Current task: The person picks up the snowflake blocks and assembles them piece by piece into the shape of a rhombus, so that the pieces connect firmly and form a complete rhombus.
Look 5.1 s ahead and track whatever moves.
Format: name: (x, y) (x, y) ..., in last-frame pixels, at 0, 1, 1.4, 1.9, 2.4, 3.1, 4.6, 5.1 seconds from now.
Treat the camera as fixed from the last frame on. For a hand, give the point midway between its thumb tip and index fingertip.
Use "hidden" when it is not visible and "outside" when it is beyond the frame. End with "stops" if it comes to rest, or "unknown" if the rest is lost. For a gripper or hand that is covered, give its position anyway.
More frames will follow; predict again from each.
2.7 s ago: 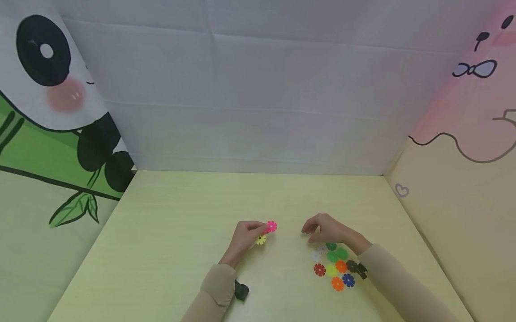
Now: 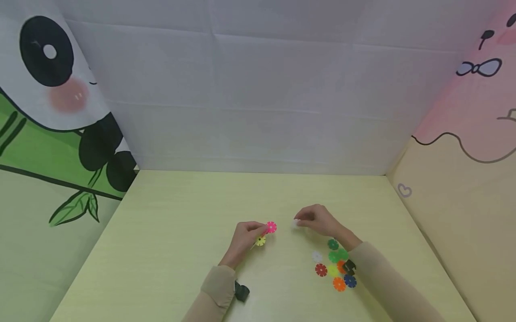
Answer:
chain of snowflake blocks with pink and yellow pieces: (264, 236) (266, 236) (266, 236) (265, 236) (264, 236) (265, 237) (267, 243) (272, 247)
white snowflake block: (296, 224) (282, 223) (281, 224) (280, 224) (279, 225) stops
right hand: (288, 221) (277, 223) (275, 224) (274, 224) stops

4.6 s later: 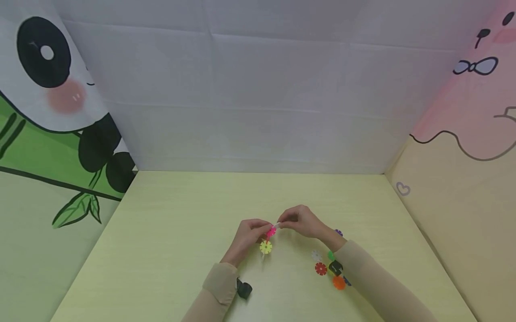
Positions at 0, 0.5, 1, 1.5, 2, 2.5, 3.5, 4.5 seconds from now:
purple snowflake block: (338, 233) (338, 233) (338, 233) (338, 233) (336, 233) (337, 230) (296, 219) (283, 222)
right hand: (271, 225) (270, 223) (281, 219) (316, 225) (327, 233) (328, 229) (288, 217) (275, 219)

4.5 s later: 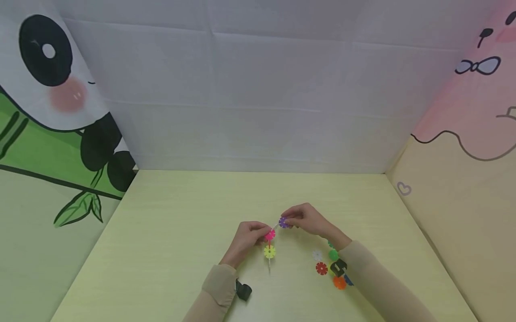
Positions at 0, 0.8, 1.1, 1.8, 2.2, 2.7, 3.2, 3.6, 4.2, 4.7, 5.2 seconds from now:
chain of snowflake blocks with pink and yellow pieces: (269, 247) (268, 246) (268, 247) (268, 247) (267, 247) (267, 250) (267, 254) (267, 257) (264, 256) stops
white snowflake block: (276, 227) (275, 229) (275, 229) (275, 229) (274, 230) (273, 232) (270, 236) (270, 236) (267, 236) stops
purple snowflake block: (284, 222) (282, 223) (282, 223) (283, 224) (281, 225) (279, 227) (276, 229) (275, 230) (272, 229) stops
right hand: (276, 219) (274, 220) (273, 220) (273, 221) (273, 222) (271, 222) (268, 224) (267, 225) (295, 236) (321, 240) (324, 241)

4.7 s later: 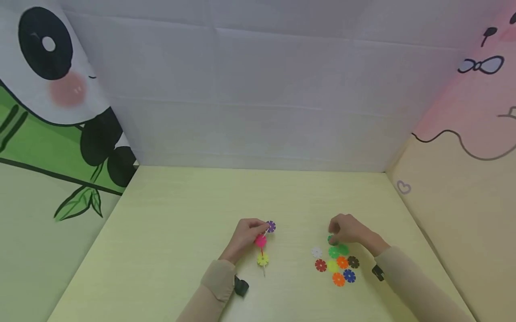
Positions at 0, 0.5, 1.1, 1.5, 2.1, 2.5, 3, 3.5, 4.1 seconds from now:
dark green snowflake block: (331, 240) (333, 238) (319, 228) (290, 217) (282, 220) stops
right hand: (321, 237) (323, 238) (311, 224) (285, 215) (277, 218) stops

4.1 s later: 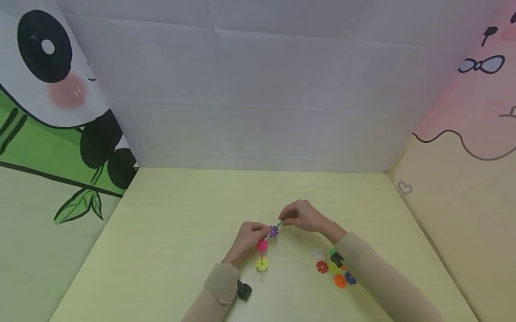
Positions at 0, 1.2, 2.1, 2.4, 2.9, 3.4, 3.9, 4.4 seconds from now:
light green snowflake block: (343, 252) (343, 252) (344, 246) (344, 244) (343, 239) (318, 224) (290, 218) (283, 215)
right hand: (274, 221) (327, 241) (332, 244) (332, 245) (332, 239) (308, 220) (284, 212) (275, 211)

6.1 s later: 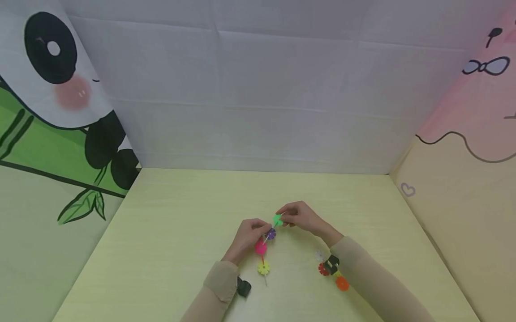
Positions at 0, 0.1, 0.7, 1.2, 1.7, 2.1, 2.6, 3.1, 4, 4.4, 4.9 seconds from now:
light green snowflake block: (337, 255) (337, 255) (337, 255) (337, 255) (337, 255) (337, 254) (338, 253) (325, 241) (282, 230) stops
right hand: (271, 216) (271, 216) (270, 216) (298, 226) (322, 247) (326, 250) (328, 253) (317, 238) (277, 232) stops

